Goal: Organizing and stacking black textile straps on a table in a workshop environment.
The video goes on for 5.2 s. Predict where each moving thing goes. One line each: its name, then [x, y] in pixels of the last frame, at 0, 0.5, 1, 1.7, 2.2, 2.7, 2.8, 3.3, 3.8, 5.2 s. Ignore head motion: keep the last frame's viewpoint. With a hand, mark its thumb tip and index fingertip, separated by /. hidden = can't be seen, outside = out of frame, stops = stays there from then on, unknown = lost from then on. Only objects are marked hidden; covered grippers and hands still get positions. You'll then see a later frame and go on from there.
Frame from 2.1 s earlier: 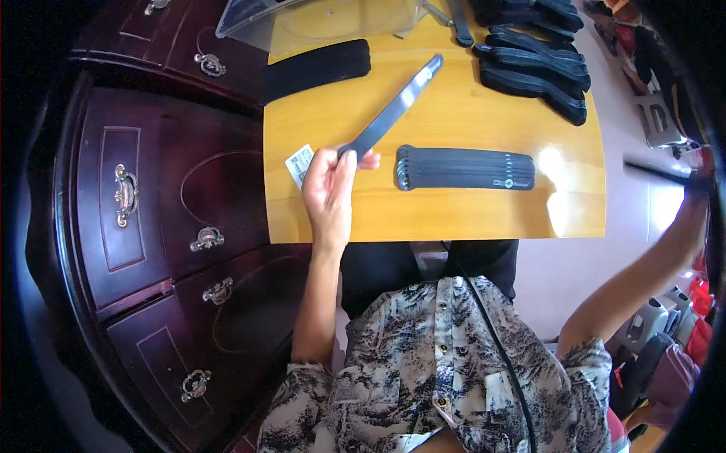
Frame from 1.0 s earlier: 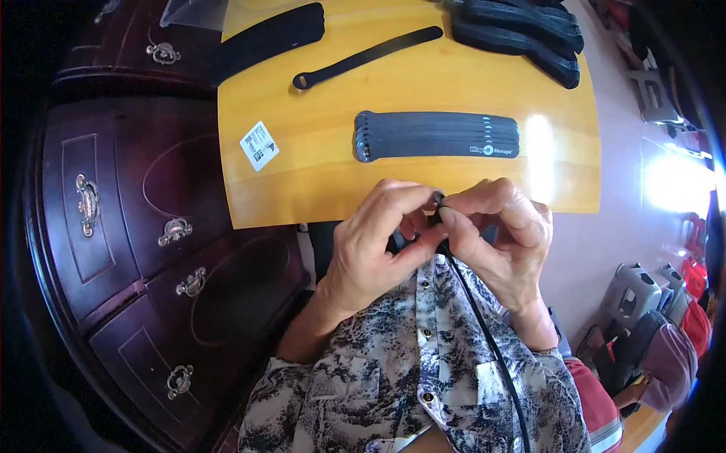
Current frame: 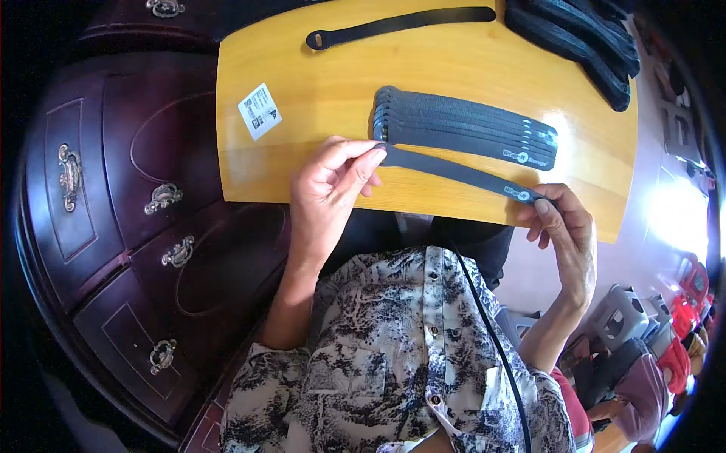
black strap with logo: [459, 172] [465, 167] [465, 167] [469, 169] [470, 166] [468, 165] [468, 164] [464, 162] [464, 158] hidden
black strap with grey face: [402, 22] [402, 22] [402, 22] [402, 22] [402, 22] [402, 22] [402, 22] [402, 22] [402, 22] [449, 57]
left hand: [380, 157]/[381, 148] [381, 149]/[375, 143] [379, 148]/[369, 147] [372, 148]/[362, 149] [373, 152]/[361, 153] [374, 152]/[362, 153] [374, 152]/[362, 153] [380, 148]/[366, 148] [401, 156]/[393, 153] [433, 134]/[441, 116]
right hand: [539, 201]/[530, 196] [556, 198]/[551, 195] [565, 198]/[562, 203] [556, 192]/[558, 205] [557, 187]/[558, 202] [557, 184]/[558, 200] [556, 183]/[557, 199] [554, 179]/[558, 193] [542, 179]/[535, 192] [461, 139]/[465, 125]

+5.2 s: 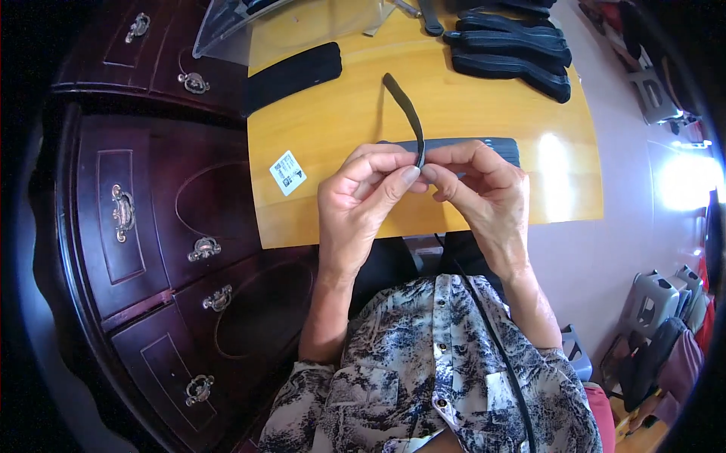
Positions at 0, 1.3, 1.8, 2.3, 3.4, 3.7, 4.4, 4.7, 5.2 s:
black strap with grey face: [410, 113] [406, 128] [406, 126] [414, 121] [411, 105] [412, 103] [403, 102] [392, 110] [379, 120]
left hand: [409, 171]/[413, 157] [427, 175]/[431, 169] [432, 175]/[433, 160] [418, 178]/[419, 165] [418, 163]/[415, 152] [420, 166]/[410, 155] [416, 157]/[409, 148] [416, 155]/[404, 152] [421, 153]/[410, 159]
right hand: [430, 170]/[432, 160] [444, 177]/[443, 172] [455, 173]/[449, 167] [439, 173]/[432, 169] [419, 163]/[425, 157] [420, 162]/[430, 159] [415, 155]/[419, 154] [424, 149]/[426, 154] [419, 157]/[426, 158]

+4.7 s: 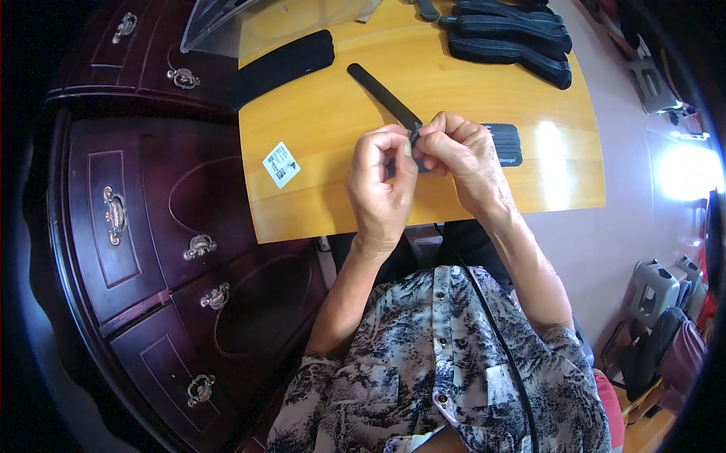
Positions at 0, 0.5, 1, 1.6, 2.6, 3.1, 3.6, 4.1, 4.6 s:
black strap with grey face: [387, 99] [373, 109] [372, 106] [390, 113] [400, 139] [377, 85] [363, 78] [342, 115] [342, 115]
black strap with logo: hidden hidden hidden [451, 109] [422, 76] [573, 98] [519, 153] [420, 213] [444, 195]
left hand: [413, 144]/[400, 141] [418, 141]/[406, 148] [389, 136]/[402, 143] [422, 162]/[418, 173] [400, 172]/[404, 175] [363, 97]/[374, 95] [349, 109]/[346, 106] [405, 207]/[419, 202] [376, 200]/[381, 190]
right hand: [421, 138]/[423, 143] [415, 146]/[423, 147] [407, 149]/[406, 130] [487, 53]/[432, 67] [405, 94]/[380, 90] unknown

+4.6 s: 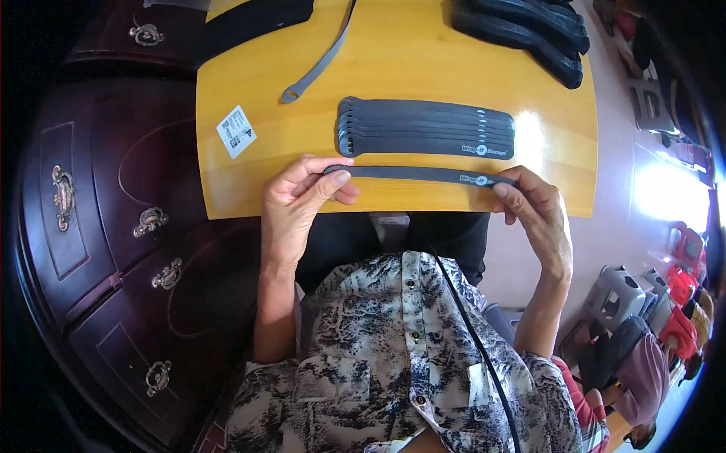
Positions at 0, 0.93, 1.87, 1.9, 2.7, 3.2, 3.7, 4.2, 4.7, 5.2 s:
black strap with logo: [420, 173] [423, 168] [421, 166] [421, 166] [422, 165] [423, 161] [427, 166] [430, 164] [430, 163] [423, 160]
left hand: [343, 172]/[350, 161] [338, 172]/[338, 160] [340, 165]/[334, 160] [340, 165]/[335, 161] [342, 162]/[333, 165] [343, 161]/[333, 167] [347, 163]/[330, 157] [341, 162]/[328, 159] stops
right hand: [497, 186]/[492, 189] [524, 182]/[521, 185] [526, 182]/[527, 189] [526, 182]/[527, 189] [528, 179]/[527, 185] [529, 177]/[528, 185] [525, 178]/[526, 185] [518, 176]/[518, 183] [517, 173]/[518, 183] [511, 165]/[521, 175]

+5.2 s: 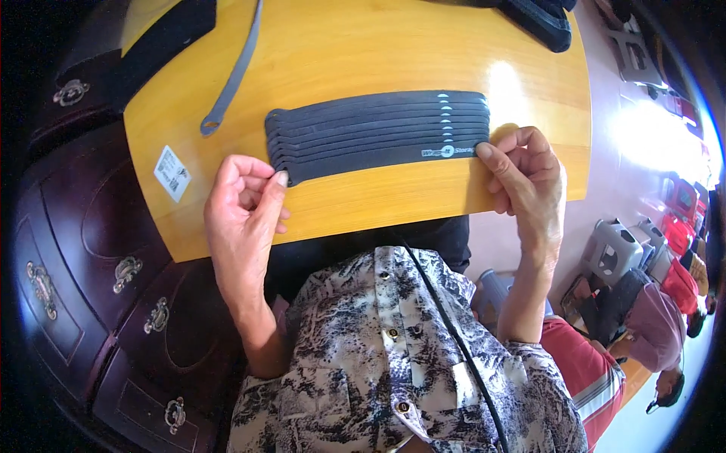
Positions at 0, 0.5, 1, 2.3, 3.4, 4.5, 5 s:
black strap with grey face: [243, 62] [243, 62] [243, 62] [387, 201] [398, 159] [389, 154] [390, 153]
left hand: [284, 173]/[271, 175] [326, 174]/[318, 168] [304, 146]/[311, 149] [298, 217]/[307, 203] [305, 171]/[299, 167] [304, 168]/[300, 174] [305, 169]/[296, 175]
right hand: [487, 144]/[500, 154] [430, 159]/[434, 159] [449, 115]/[447, 136] [456, 212]/[467, 192] [497, 165]/[494, 164] [496, 155]/[492, 157] [496, 152]/[493, 153]

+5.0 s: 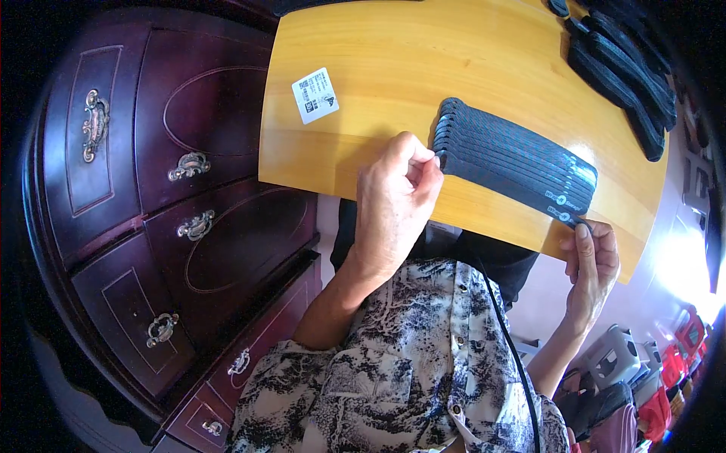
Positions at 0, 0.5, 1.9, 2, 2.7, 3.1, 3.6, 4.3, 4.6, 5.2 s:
left hand: [435, 163]/[427, 165] [436, 163]/[426, 164] [426, 159]/[414, 168] [423, 160]/[413, 168] [439, 174]/[436, 164] [479, 187]/[480, 179] outside outside outside outside
right hand: [585, 226]/[581, 225] [585, 224]/[583, 225] [577, 212]/[582, 222] [578, 210]/[584, 221] [580, 218]/[571, 222] [525, 156]/[510, 190] [593, 189]/[569, 215] [574, 176]/[549, 210] stops

